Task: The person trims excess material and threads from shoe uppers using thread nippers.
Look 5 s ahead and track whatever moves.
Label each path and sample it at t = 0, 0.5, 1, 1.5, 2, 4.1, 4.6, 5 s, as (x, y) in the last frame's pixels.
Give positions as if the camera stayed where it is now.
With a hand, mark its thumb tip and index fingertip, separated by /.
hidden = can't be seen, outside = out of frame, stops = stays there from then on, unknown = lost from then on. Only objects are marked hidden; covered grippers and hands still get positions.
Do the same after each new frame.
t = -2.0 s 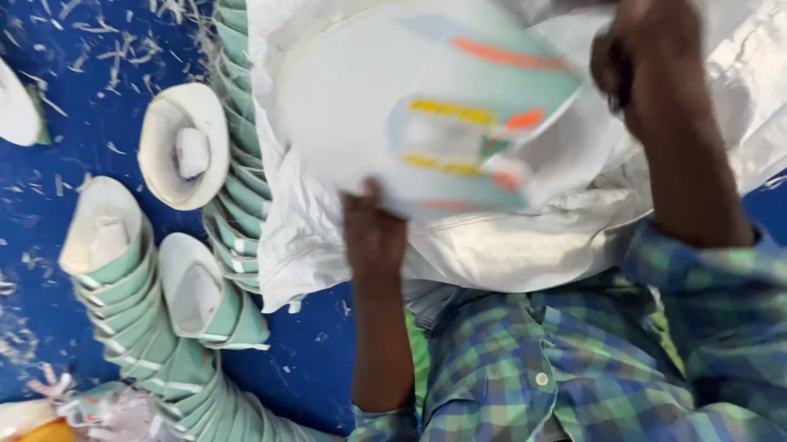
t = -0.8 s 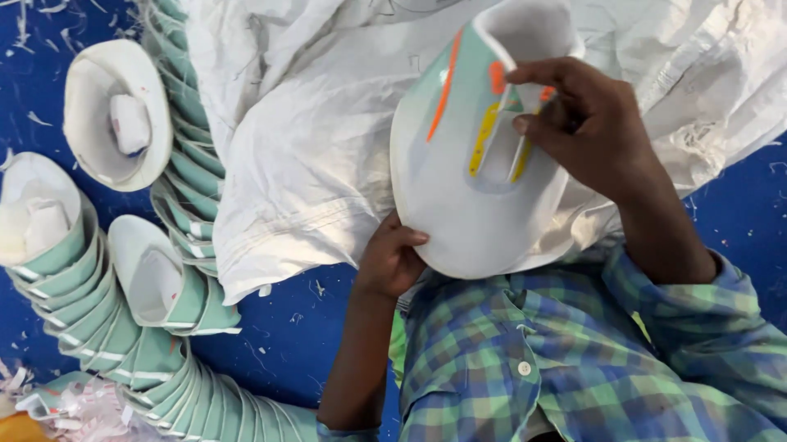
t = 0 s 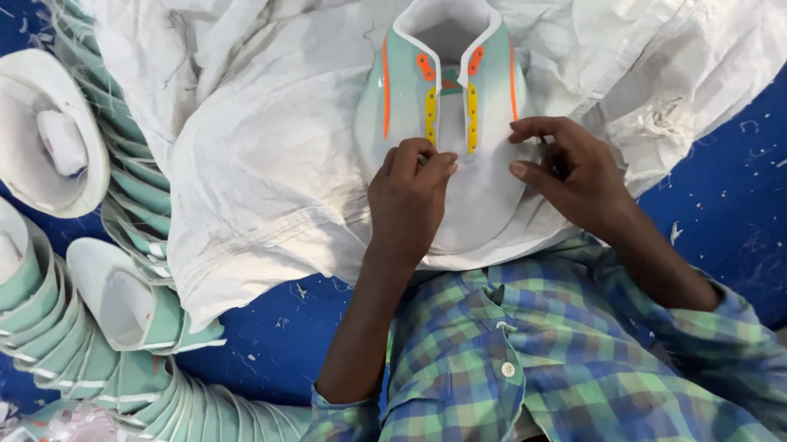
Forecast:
mint and white shoe upper with orange stripes: (445, 123) (446, 126) (454, 128) (454, 127) (447, 128) (484, 101) (472, 111) (473, 15)
dark thread nippers: (553, 160) (514, 159) (469, 163) (459, 160) (457, 162) hidden (631, 57) (696, 33)
left hand: (455, 170)/(455, 156) (424, 156)/(424, 152) (431, 164)/(429, 143) (441, 174)/(441, 170) (441, 183)/(441, 178) outside (539, 109)/(494, 52) (481, 109)/(455, 89)
right hand: (518, 168)/(519, 131) (507, 176)/(502, 134) (475, 178)/(469, 150) (473, 176)/(461, 159) (465, 172)/(460, 161) unknown

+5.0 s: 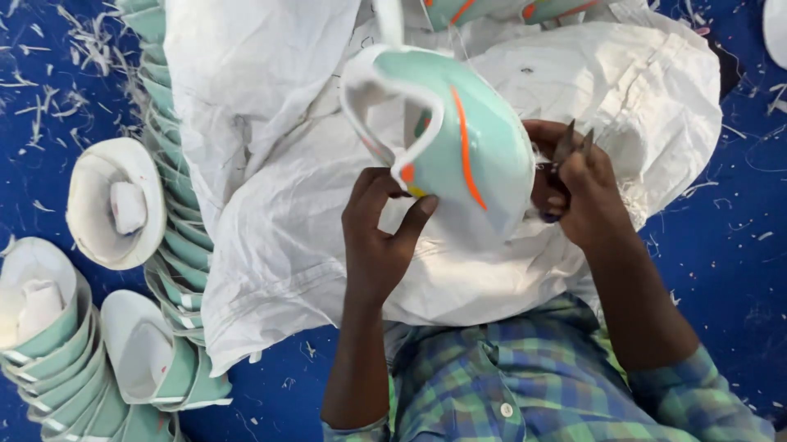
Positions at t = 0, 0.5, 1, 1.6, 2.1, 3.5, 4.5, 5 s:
mint and white shoe upper with orange stripes: (445, 141) (386, 170) (398, 178) (400, 168) (411, 163) (440, 147) (442, 154) (429, 170)
dark thread nippers: (567, 160) (501, 210) (478, 207) (434, 220) hidden (475, 209) (501, 196) (472, 205)
left hand: (433, 201)/(415, 187) (371, 216)/(348, 191) (399, 238)/(362, 221) (417, 221)/(408, 221) (395, 225)/(391, 224) (300, 213)/(240, 208) (416, 228)/(399, 215) (403, 205)/(401, 198)
right hand: (555, 145)/(532, 129) (454, 220)/(458, 201) (440, 219)/(444, 206) (438, 227)/(421, 195) (417, 229)/(410, 185) (457, 215)/(456, 177) (470, 209)/(465, 191) (448, 233)/(434, 186)

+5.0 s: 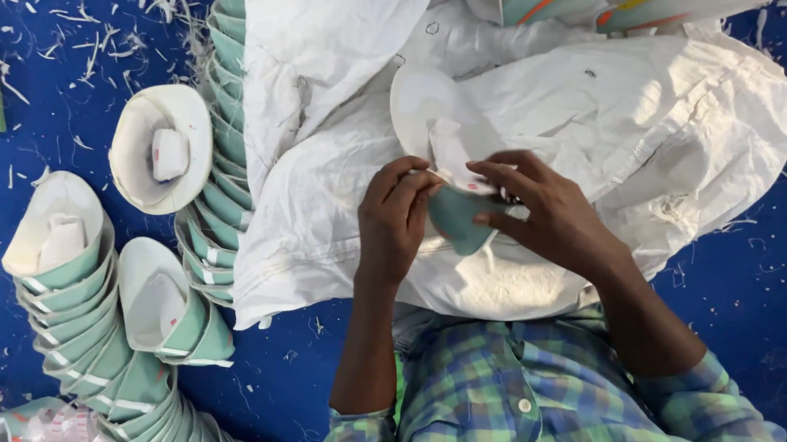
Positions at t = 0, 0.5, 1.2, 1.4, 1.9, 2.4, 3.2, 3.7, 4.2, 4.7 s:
mint and white shoe upper with orange stripes: (453, 160) (473, 148) (506, 149) (491, 151) (473, 170) (464, 153) (423, 141) (463, 171) (474, 178) (471, 199)
dark thread nippers: (507, 196) (549, 183) (608, 163) (612, 147) (541, 228) (567, 185) (603, 175) (629, 168) (589, 210) hidden
left hand: (435, 187)/(435, 179) (467, 184)/(464, 182) (384, 181)/(345, 148) (431, 199)/(393, 152) (413, 189)/(420, 160) (395, 187)/(404, 158) (368, 186)/(374, 155) (356, 193)/(385, 174) (369, 198)/(392, 176) (373, 211)/(376, 186)
right hand: (477, 222)/(470, 171) (494, 186)/(491, 165) (579, 177)/(563, 147) (592, 153)/(573, 127) (549, 166)/(531, 169) (557, 156)/(538, 148) (564, 193)/(581, 200) (613, 148)/(603, 144) (573, 179)/(567, 161) (613, 151)/(607, 154)

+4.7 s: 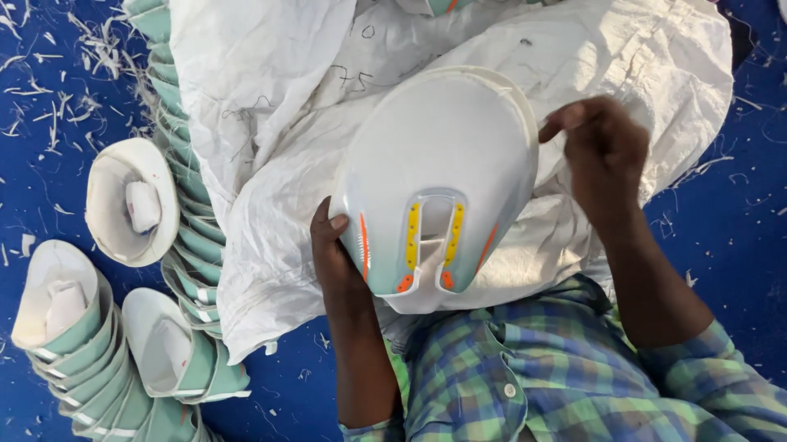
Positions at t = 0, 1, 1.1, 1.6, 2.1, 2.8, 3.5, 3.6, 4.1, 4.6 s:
mint and white shoe upper with orange stripes: (437, 190) (445, 209) (444, 208) (458, 208) (434, 177) (438, 206) (445, 205) (448, 205) (444, 203) (440, 200)
dark thread nippers: hidden hidden (594, 141) (636, 102) (580, 158) (519, 218) (433, 223) (430, 224) (441, 219) (505, 173)
left hand: (339, 223)/(341, 195) (353, 233)/(354, 204) (353, 233)/(356, 203) (370, 231)/(363, 208) (322, 211)/(323, 164) (437, 229)/(429, 191) (419, 202)/(417, 199) (419, 203)/(417, 201) (424, 206)/(422, 207) (459, 223)/(454, 209)
right hand: (565, 119)/(560, 122) (569, 105)/(578, 103) (603, 84)/(602, 86) (600, 82)/(599, 76) (499, 258)/(491, 249) (530, 178)/(491, 161) (443, 232)/(438, 216) (444, 237)/(439, 224) (450, 228)/(443, 211) (485, 183)/(488, 158)

